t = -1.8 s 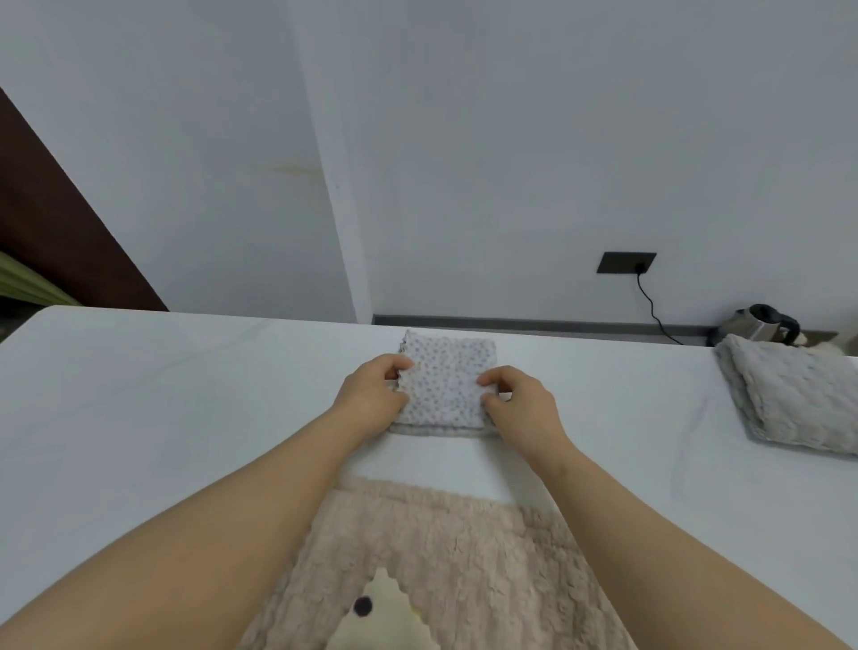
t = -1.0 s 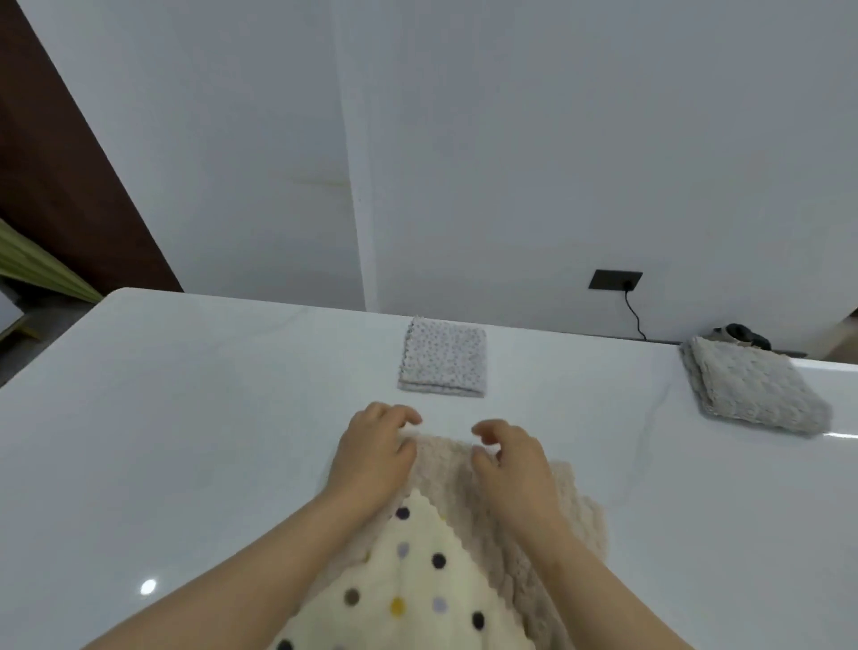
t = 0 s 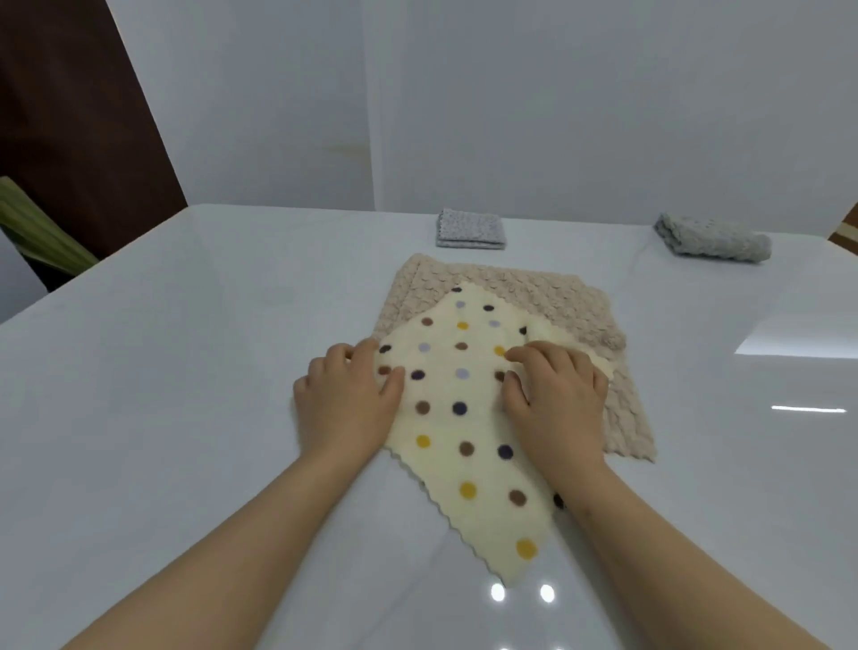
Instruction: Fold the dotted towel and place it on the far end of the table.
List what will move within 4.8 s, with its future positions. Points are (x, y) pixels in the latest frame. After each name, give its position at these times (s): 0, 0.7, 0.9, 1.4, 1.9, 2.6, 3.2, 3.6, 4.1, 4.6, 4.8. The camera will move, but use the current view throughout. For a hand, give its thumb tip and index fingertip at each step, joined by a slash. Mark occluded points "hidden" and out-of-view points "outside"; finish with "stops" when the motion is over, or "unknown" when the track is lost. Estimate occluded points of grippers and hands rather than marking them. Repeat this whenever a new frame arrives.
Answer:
cream polka-dot towel: (463, 409) (479, 399) (479, 418) (483, 451) (475, 464) (455, 529) (365, 510) (337, 473) (342, 471) (328, 479) (325, 477)
left hand: (394, 361)/(374, 335) (330, 411)/(326, 417) (346, 465)/(337, 470) (423, 570)/(421, 490) (345, 467)/(359, 485) (316, 486)/(336, 493) (215, 466)/(231, 479) (189, 435)/(205, 448) (220, 446)/(226, 440) (201, 438)/(199, 440) (207, 427)/(203, 442)
right hand: (512, 370)/(501, 360) (492, 474)/(474, 457) (512, 465)/(503, 465) (580, 513)/(562, 501) (619, 519)/(593, 487) (598, 518)/(593, 544) (481, 485)/(470, 491) (458, 413)/(454, 421) (448, 430)/(446, 396) (446, 429)/(443, 434) (447, 430)/(446, 436)

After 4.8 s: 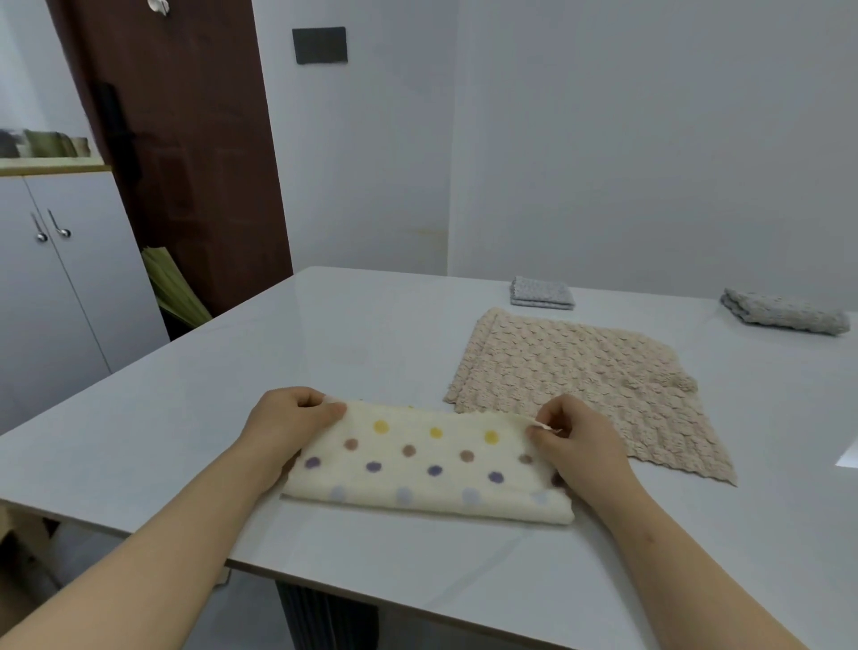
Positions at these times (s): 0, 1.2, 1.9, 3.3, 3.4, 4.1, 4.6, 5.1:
cream polka-dot towel: (426, 461) (443, 461) (438, 462) (436, 457) (435, 456) (441, 408) (461, 503) (458, 501)
left hand: (345, 403)/(341, 414) (369, 403)/(365, 397) (355, 415)/(361, 395) (365, 404)/(361, 405) (366, 405)/(361, 405) (334, 340)/(329, 344) (356, 447)/(346, 454) (355, 441)/(357, 434)
right hand: (534, 428)/(534, 428) (547, 408)/(540, 413) (547, 413)/(541, 422) (544, 421)/(537, 425) (543, 424)/(533, 425) (577, 388)/(579, 380) (580, 447)/(566, 442) (576, 444)/(554, 435)

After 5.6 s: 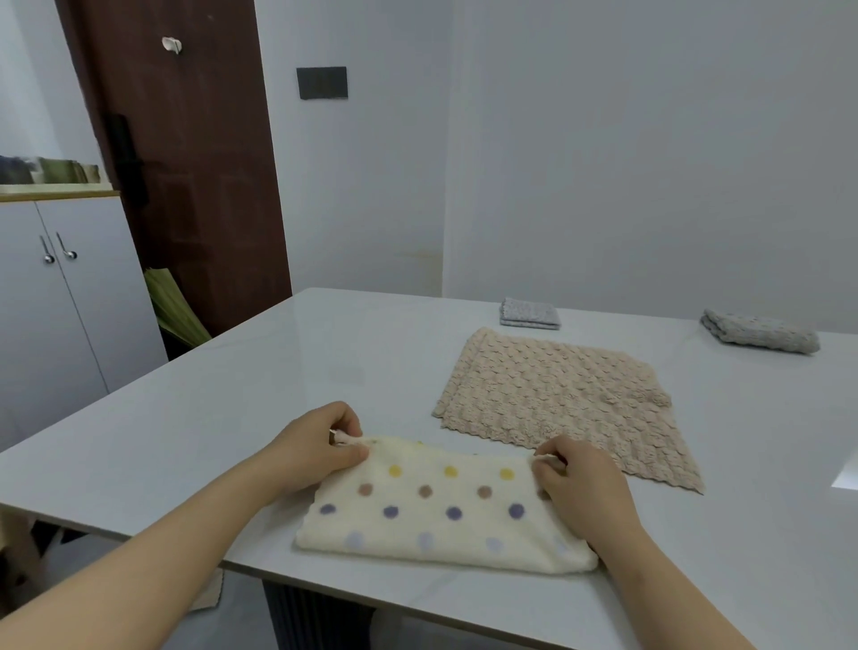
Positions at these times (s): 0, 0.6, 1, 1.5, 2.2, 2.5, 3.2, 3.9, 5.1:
cream polka-dot towel: (442, 505) (440, 507) (439, 498) (441, 470) (445, 477) (451, 506) (484, 504) (459, 440) (452, 519)
left hand: (366, 446)/(361, 438) (367, 449)/(357, 447) (363, 430)/(351, 431) (345, 400)/(359, 388) (339, 400)/(346, 415) (383, 424)/(380, 388) (502, 563)/(487, 468) (404, 396)/(412, 417) (345, 437)/(345, 430)
right hand: (541, 457)/(531, 461) (541, 460)/(534, 464) (535, 455)/(537, 463) (549, 423)/(537, 403) (564, 415)/(554, 429) (544, 441)/(558, 423) (554, 481)/(556, 429) (568, 469)/(554, 433) (577, 486)/(574, 482)

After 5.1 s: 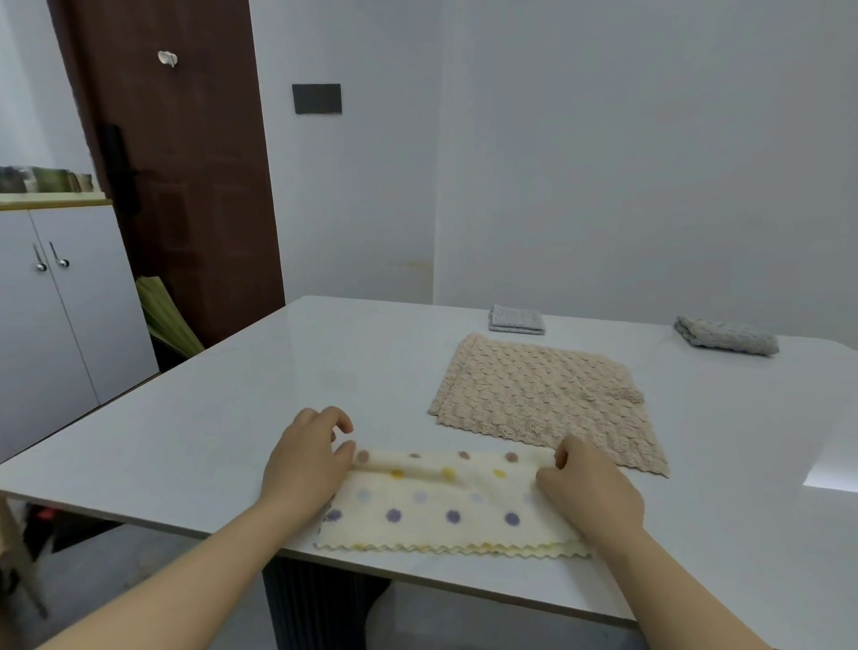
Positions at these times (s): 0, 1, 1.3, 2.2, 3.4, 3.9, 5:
cream polka-dot towel: (449, 503) (448, 508) (437, 506) (461, 473) (460, 494) (455, 496) (485, 503)
left hand: (352, 431)/(352, 424) (418, 483)/(410, 443) (359, 439)/(353, 429) (352, 388)/(365, 405) (557, 531)/(540, 497) (549, 508)/(550, 514) (476, 502)/(476, 461)
right hand: (559, 471)/(556, 467) (491, 461)/(478, 444) (525, 444)/(512, 429) (561, 395)/(556, 400) (567, 483)/(567, 443) (592, 542)/(566, 462) (592, 490)/(584, 451)

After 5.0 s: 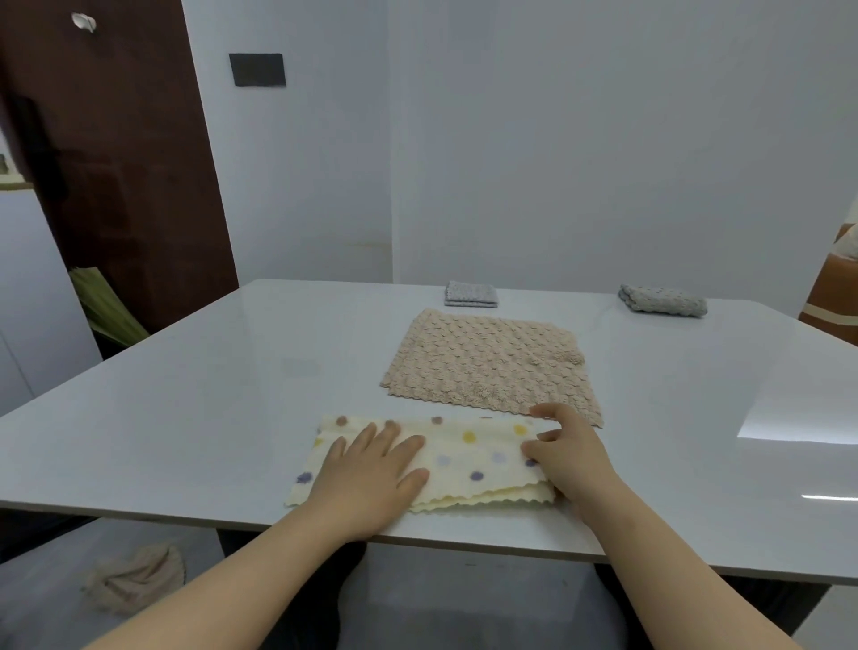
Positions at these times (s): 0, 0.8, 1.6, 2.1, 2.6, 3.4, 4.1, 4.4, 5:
cream polka-dot towel: (432, 462) (432, 458) (415, 457) (354, 470) (364, 467) (373, 461) (381, 422) (356, 363) (165, 311)
left hand: (422, 462)/(423, 425) (438, 462)/(426, 420) (398, 450)/(392, 408) (320, 393)/(331, 387) (317, 423)/(337, 416) (359, 442)/(340, 408) (348, 408)/(353, 411) (324, 356)/(329, 353) (132, 326)/(119, 296)
right hand: (529, 442)/(523, 408) (507, 436)/(493, 422) (447, 389)/(456, 350) (336, 392)/(343, 371) (394, 423)/(376, 421) (397, 428)/(421, 399) (409, 413)/(430, 422) (378, 358)/(390, 358) (203, 316)/(203, 304)

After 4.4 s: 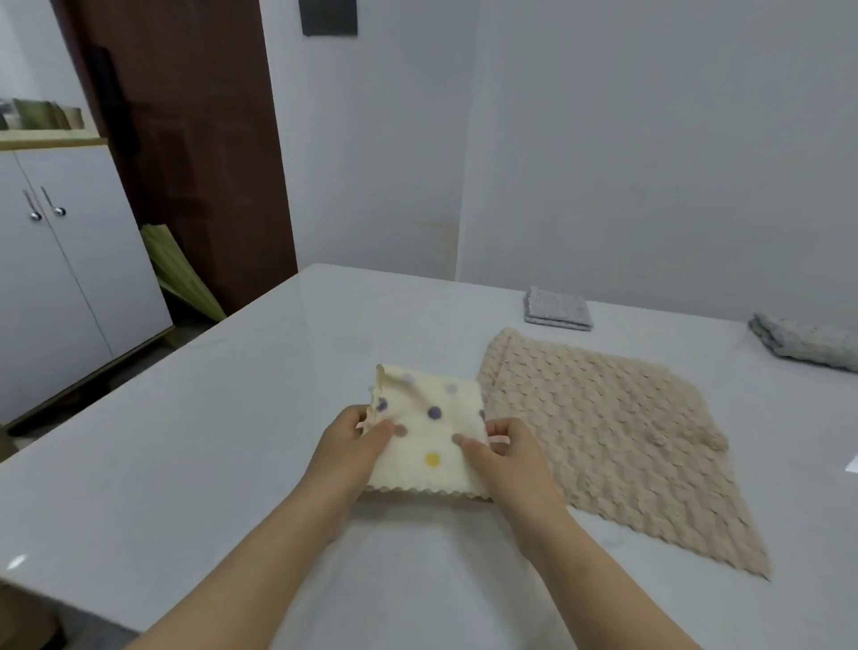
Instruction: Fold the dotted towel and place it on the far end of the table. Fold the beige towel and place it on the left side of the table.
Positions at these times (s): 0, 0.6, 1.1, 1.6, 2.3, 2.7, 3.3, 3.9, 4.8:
cream polka-dot towel: (428, 433) (208, 354) (16, 340) (157, 278) (344, 274) (376, 279) stops
left hand: (388, 416)/(394, 414) (164, 362)/(153, 321) outside (133, 274)/(151, 267) (323, 272)/(334, 264) (349, 279)/(366, 279) (285, 281)/(297, 279) (218, 351)/(239, 357) (523, 455)/(527, 438)
right hand: (456, 430)/(472, 430) (246, 359)/(246, 342) (24, 345)/(28, 330) (160, 279)/(168, 269) (351, 274)/(365, 272) (377, 280)/(400, 281) (320, 307)/(341, 308) (247, 388)/(264, 388) (550, 474)/(552, 461)

